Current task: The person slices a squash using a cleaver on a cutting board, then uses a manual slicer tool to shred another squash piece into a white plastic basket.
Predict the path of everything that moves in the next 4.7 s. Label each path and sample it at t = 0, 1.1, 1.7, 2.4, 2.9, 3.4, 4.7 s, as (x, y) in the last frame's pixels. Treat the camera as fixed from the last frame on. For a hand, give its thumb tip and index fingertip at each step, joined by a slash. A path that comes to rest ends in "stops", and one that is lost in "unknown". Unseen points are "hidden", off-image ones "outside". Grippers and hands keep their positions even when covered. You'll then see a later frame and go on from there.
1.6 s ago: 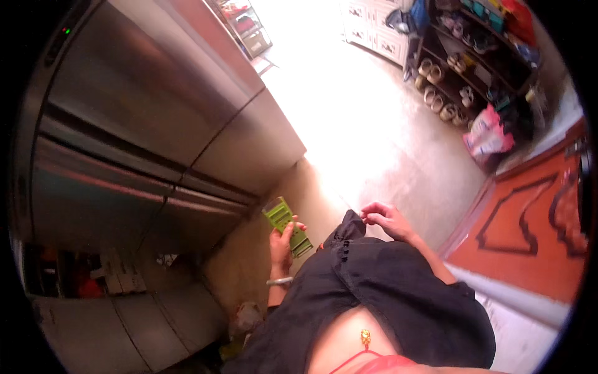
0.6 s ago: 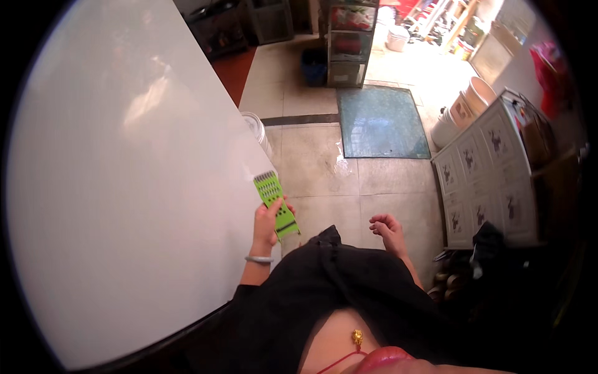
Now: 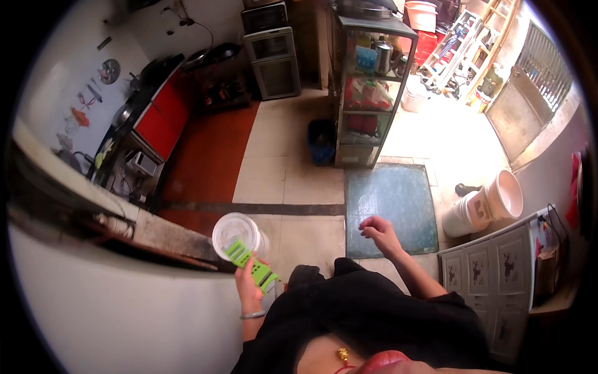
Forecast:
green plastic slicer: (251, 265) (208, 102) (227, 74) (233, 61) (182, 96) (146, 142) (101, 163)
white plastic basket: hidden outside outside (270, 18) (219, 42) (160, 115) (106, 164)
left hand: (250, 260)/(253, 254) (208, 97)/(210, 97) (228, 71)/(230, 72) (233, 58)/(235, 59) (183, 91)/(184, 93) (146, 139)/(147, 140) (101, 160)/(102, 167)
right hand: (366, 229)/(362, 228) outside outside unknown

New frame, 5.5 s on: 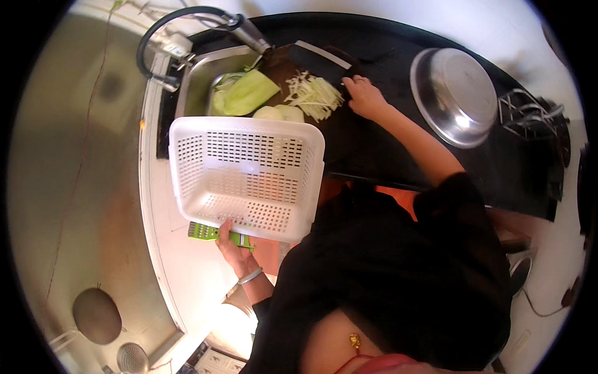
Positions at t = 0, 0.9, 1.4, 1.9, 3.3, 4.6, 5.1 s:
green plastic slicer: (221, 236) (372, 120) (326, 141) (280, 95) (296, 46) (296, 46) (299, 43)
white plastic basket: (247, 176) (417, 142) stops
black cleaver: (322, 62) (322, 62) (322, 62) (320, 60) (318, 99) (444, 147) (362, 95)
pile of thin squash strips: (314, 94) (314, 94) (314, 94) (314, 94) (302, 82) (411, 128) (411, 128)
left hand: (227, 220)/(224, 211) (386, 133)/(383, 121) (327, 127)/(335, 128) (284, 86)/(280, 84) (319, 82)/(304, 73) (297, 72)/(287, 64) (311, 65)/(311, 55)
right hand: (353, 98)/(347, 79) (458, 165)/(449, 160) (421, 155)/(424, 133) (348, 92)/(342, 72) (327, 142)/(327, 141) (430, 188)/(429, 182) (363, 141)/(368, 134)

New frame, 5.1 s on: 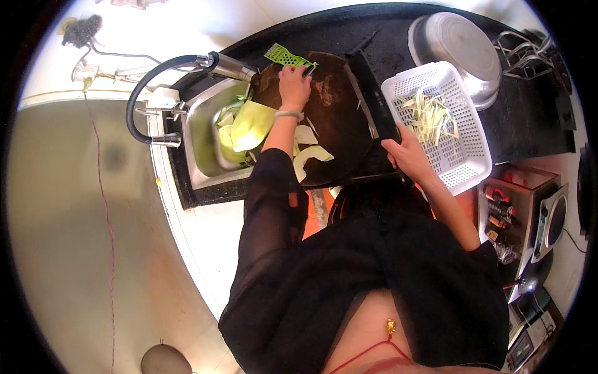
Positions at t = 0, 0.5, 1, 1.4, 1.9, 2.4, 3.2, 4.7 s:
green plastic slicer: (289, 59) (262, 62) (302, 61) (312, 57) (312, 57) (316, 54) (283, 46) (214, 146)
black cleaver: (372, 98) (327, 79) (351, 122) (355, 108) (356, 101) stops
large peeled squash piece: (251, 125) (251, 125) (251, 125) (251, 125) (257, 120) (262, 126) stops
left hand: (307, 77)/(304, 67) (260, 69)/(260, 70) (305, 85)/(300, 75) (289, 150)/(287, 142) (257, 133)/(236, 123) (251, 129)/(256, 125) (256, 135)/(254, 128) (218, 146)/(224, 135)
right hand: (385, 142)/(387, 133) (355, 105)/(353, 98) (370, 160)/(368, 154) (376, 154)/(376, 132) (323, 102)/(319, 87) (315, 70)/(304, 61) (297, 49)/(300, 39) (228, 109)/(217, 101)

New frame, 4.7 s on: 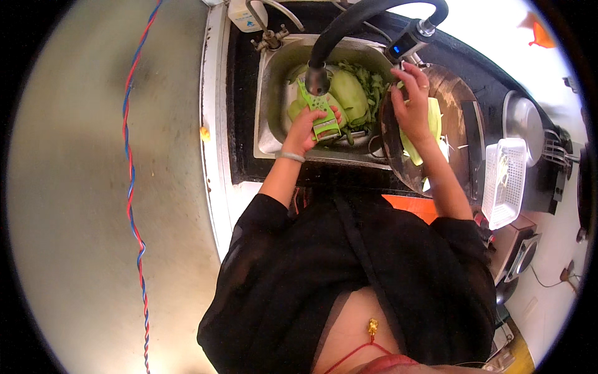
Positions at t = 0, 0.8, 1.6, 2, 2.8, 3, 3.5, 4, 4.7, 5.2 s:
green plastic slicer: (319, 110) (318, 102) (305, 114) (384, 123) (340, 129) (314, 151) (304, 122) (311, 92) (296, 108) (296, 108)
black cleaver: (473, 138) (473, 138) (473, 138) (473, 138) (473, 138) (473, 138) (473, 138) (470, 130) (479, 145) (469, 151)
large peeled squash piece: (425, 129) (425, 129) (425, 129) (425, 129) (369, 134) (340, 148) (327, 119) (333, 98) (331, 113) (331, 113)
thick curved squash slice: hidden hidden hidden hidden (415, 142) (409, 136) (425, 117) stops
curved squash slice: hidden hidden hidden hidden hidden hidden (443, 122) (446, 129) (446, 127) (448, 137)
left hand: (323, 112)/(327, 101) (317, 98)/(322, 96) (308, 114)/(312, 109) (381, 133)/(383, 124) (341, 138)/(345, 125) (318, 156)/(322, 144) (309, 121)/(311, 112) (320, 93)/(316, 91) (444, 145)/(448, 137) (448, 136)/(451, 135)
right hand: (398, 87)/(395, 71) (449, 133)/(455, 119) (456, 132)/(458, 121) (451, 158)/(446, 151) (416, 178)/(423, 145) (410, 166)/(407, 144) (444, 141)/(450, 124) (466, 167)/(473, 153) (474, 177)/(475, 168) (466, 183)/(467, 173)

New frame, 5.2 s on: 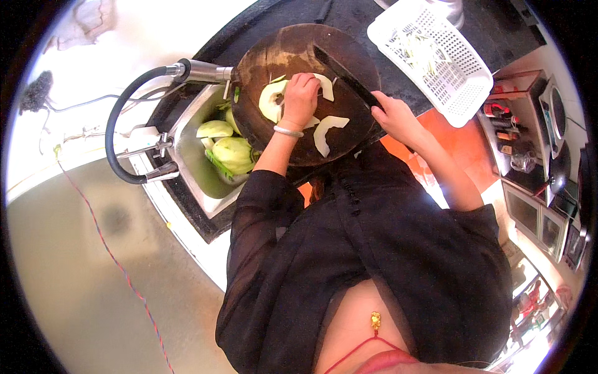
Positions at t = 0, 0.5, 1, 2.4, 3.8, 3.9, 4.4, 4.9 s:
black cleaver: (346, 77) (326, 77) (341, 48) (326, 43) (325, 42) (322, 42) (322, 40) (348, 53)
curved squash slice: (327, 127) (327, 127) (327, 127) (327, 127) (327, 127) (327, 127) (329, 123) (333, 91)
thick curved squash slice: (270, 98) (270, 98) (264, 107) (254, 118) (286, 98) (281, 97) (274, 98) (274, 98)
curved squash slice: (324, 84) (326, 84) (313, 95) (267, 128) (297, 98) (295, 96) (295, 98) hidden
left hand: (317, 85)/(318, 82) (314, 85)/(315, 82) (300, 101)/(293, 91) (265, 129)/(243, 122) (274, 102)/(274, 87) (268, 105)/(262, 90) (328, 143)/(323, 124) (327, 87)/(331, 84)
right hand: (375, 108)/(372, 95) (361, 93)/(358, 84) (371, 76)/(369, 62) (327, 104)/(305, 103) (363, 61)/(351, 49) (357, 61)/(342, 45) (357, 61)/(345, 36) (377, 81)/(375, 70)

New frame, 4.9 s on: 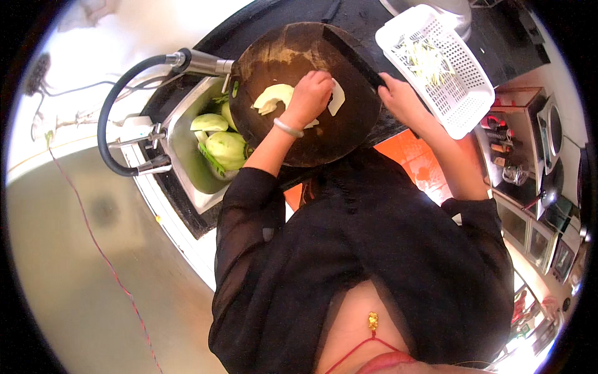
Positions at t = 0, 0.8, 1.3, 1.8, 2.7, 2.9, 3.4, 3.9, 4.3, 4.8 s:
black cleaver: (353, 56) (339, 72) (338, 73) (332, 72) (333, 69) (331, 70) (330, 69) (330, 72) (330, 71) (343, 76)
curved squash slice: (335, 93) (332, 89) (337, 92) (338, 93) (336, 91) (334, 91) (334, 92) (332, 91) (331, 90) (321, 82)
left hand: (329, 88)/(333, 86) (315, 91)/(314, 88) (328, 97)/(331, 93) (328, 95)/(330, 91) (319, 88)/(320, 85) (320, 89)/(320, 85) (318, 88)/(319, 85) (320, 88)/(318, 85) (318, 87)/(317, 85) (315, 86)/(314, 83)
right hand: (381, 86)/(379, 75) (359, 108)/(365, 104) (359, 105)/(365, 104) (356, 109)/(360, 108) (354, 104)/(360, 103) (352, 103)/(359, 103) (350, 104)/(356, 103) (348, 107)/(354, 105) (351, 107)/(357, 106) (353, 106)/(356, 105)

